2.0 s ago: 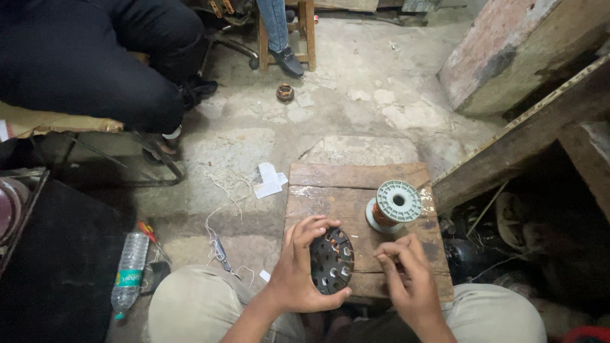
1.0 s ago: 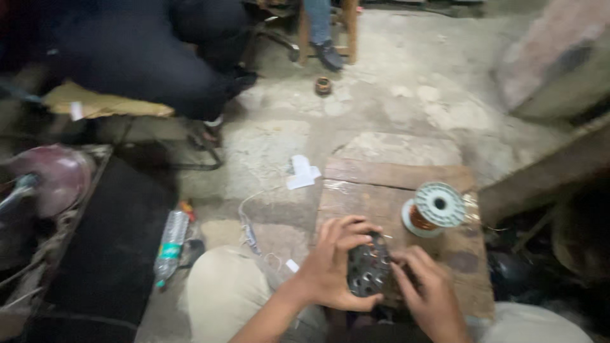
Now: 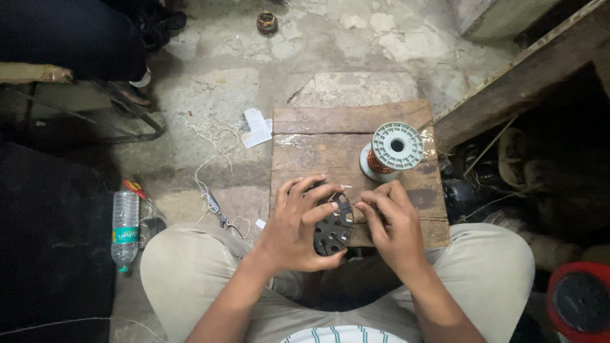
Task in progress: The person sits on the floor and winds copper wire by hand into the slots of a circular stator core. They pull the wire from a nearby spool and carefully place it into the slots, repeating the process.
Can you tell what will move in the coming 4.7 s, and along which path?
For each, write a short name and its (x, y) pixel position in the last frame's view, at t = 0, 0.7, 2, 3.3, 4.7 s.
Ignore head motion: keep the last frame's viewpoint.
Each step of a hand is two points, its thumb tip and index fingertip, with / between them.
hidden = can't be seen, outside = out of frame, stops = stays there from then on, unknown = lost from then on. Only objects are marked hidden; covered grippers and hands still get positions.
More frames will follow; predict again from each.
thin copper wire strand: (354, 204) (366, 227) (353, 217) (356, 208) (369, 224)
left hand: (345, 251)/(335, 203) (342, 248)/(321, 189) (340, 254)/(322, 196) (344, 253)/(335, 203) (340, 249)/(321, 192)
right hand: (360, 205)/(362, 195) (376, 231)/(375, 222) (356, 223)/(353, 188) (364, 212)/(365, 205) (379, 229)/(380, 218)

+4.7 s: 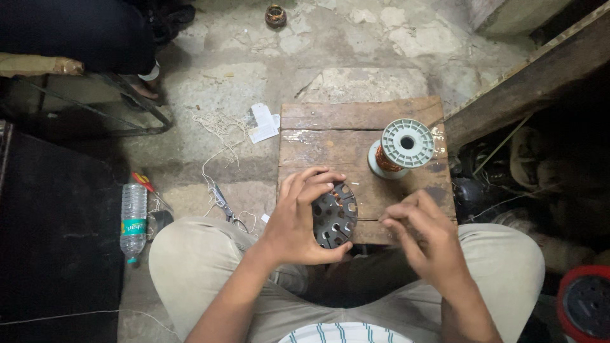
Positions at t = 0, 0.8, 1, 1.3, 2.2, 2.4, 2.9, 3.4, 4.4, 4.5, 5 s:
thin copper wire strand: (377, 220) (357, 208) (359, 208) (355, 197) (381, 210) (384, 197) (357, 208) (355, 197) (364, 213) (364, 219) (368, 206)
left hand: (348, 245)/(331, 187) (349, 247)/(336, 195) (349, 246)/(338, 195) (349, 245)/(340, 198) (348, 238)/(327, 183) (347, 243)/(328, 185) (349, 246)/(334, 195) (347, 247)/(339, 198) (347, 243)/(343, 192) (347, 240)/(339, 186) (347, 242)/(337, 186)
right hand: (388, 225)/(389, 215) (364, 218)/(360, 203) (362, 215)/(361, 203) (364, 205)/(363, 194) (383, 215)/(388, 205) (388, 203)/(390, 195) (361, 215)/(358, 203) (362, 201)/(362, 191) (373, 210)/(372, 208) (374, 216)/(372, 216) (380, 207)/(374, 207)

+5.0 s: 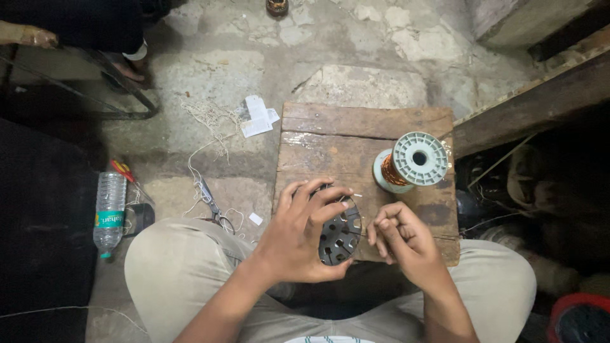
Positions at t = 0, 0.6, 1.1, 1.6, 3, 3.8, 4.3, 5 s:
thin copper wire strand: (370, 220) (365, 217) (389, 237) (374, 236) (363, 217) (363, 224) (359, 220) (358, 218)
left hand: (349, 261)/(346, 204) (348, 267)/(349, 216) (350, 263)/(337, 204) (349, 261)/(341, 206) (346, 259)/(353, 207) (346, 258)/(351, 204) (346, 252)/(347, 196) (347, 254)/(347, 195)
right hand: (382, 222)/(376, 221) (399, 208)/(392, 207) (423, 237)/(416, 239) (381, 248)/(380, 201) (376, 216)/(373, 215) (370, 225)/(368, 221) (368, 223)/(367, 219) (365, 221)/(366, 215)

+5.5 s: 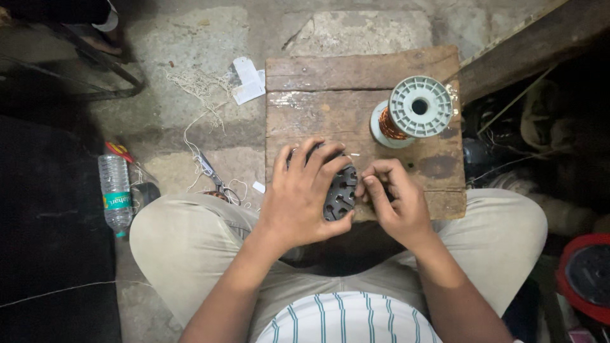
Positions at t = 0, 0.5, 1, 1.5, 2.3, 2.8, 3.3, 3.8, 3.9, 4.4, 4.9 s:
thin copper wire strand: (361, 178) (365, 179) (366, 192) (368, 194) (364, 182) (364, 199) (381, 197) (389, 184) (395, 179) (452, 153) (365, 193)
left hand: (351, 213)/(345, 157) (354, 217)/(350, 158) (353, 215)/(334, 159) (351, 215)/(334, 161) (350, 227)/(343, 175) (351, 226)/(347, 169) (349, 226)/(327, 164) (347, 231)/(327, 170) (349, 230)/(330, 171) (348, 227)/(336, 171) (352, 233)/(341, 175)
right hand: (367, 180)/(368, 175) (372, 182)/(369, 177) (383, 185)/(383, 181) (382, 189)/(383, 186) (398, 165)/(394, 161) (402, 194)/(400, 192) (418, 198)/(412, 200) (435, 160)/(430, 158) (440, 154)/(436, 152) (466, 149)/(462, 142) (369, 199)/(364, 178)

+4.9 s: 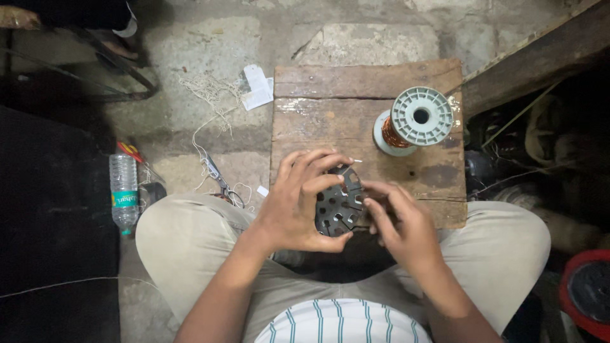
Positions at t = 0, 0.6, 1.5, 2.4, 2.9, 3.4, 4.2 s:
thin copper wire strand: (364, 196) (367, 183) (389, 180) (416, 216) (407, 226) (380, 240) (413, 236)
left hand: (350, 234)/(340, 176) (351, 233)/(342, 180) (349, 233)/(330, 172) (350, 226)/(329, 165) (348, 226)/(326, 163) (350, 223)/(327, 165) (346, 228)/(322, 167)
right hand: (368, 203)/(364, 183) (378, 183)/(377, 174) (402, 180)/(398, 174) (429, 218)/(423, 214) (426, 225)/(416, 221) (395, 243)/(390, 243) (422, 236)/(416, 236)

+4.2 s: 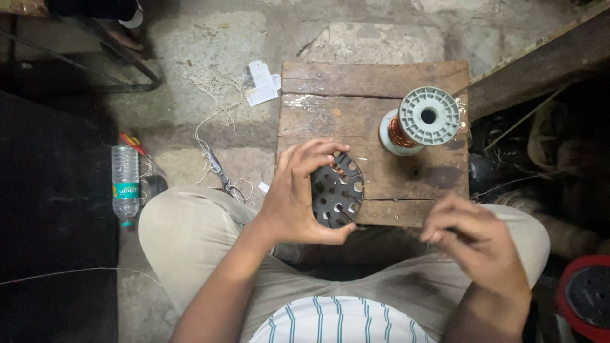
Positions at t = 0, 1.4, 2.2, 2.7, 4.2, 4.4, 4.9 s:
dark round slotted stator core: (337, 191) (339, 194) (342, 205) (343, 206) (346, 195) stops
thin copper wire strand: (417, 235) (431, 244) (366, 200) (369, 192) (375, 187) (373, 195) (378, 190)
left hand: (352, 225)/(332, 162) (350, 229)/(334, 168) (352, 235)/(335, 176) (353, 236)/(341, 180) (357, 225)/(350, 175) stops
right hand: (427, 236)/(421, 235) (455, 249)/(454, 183) (368, 211)/(366, 199) (373, 200)/(371, 200) (379, 191)/(380, 192) (377, 197)/(381, 198) (383, 191)/(386, 195)

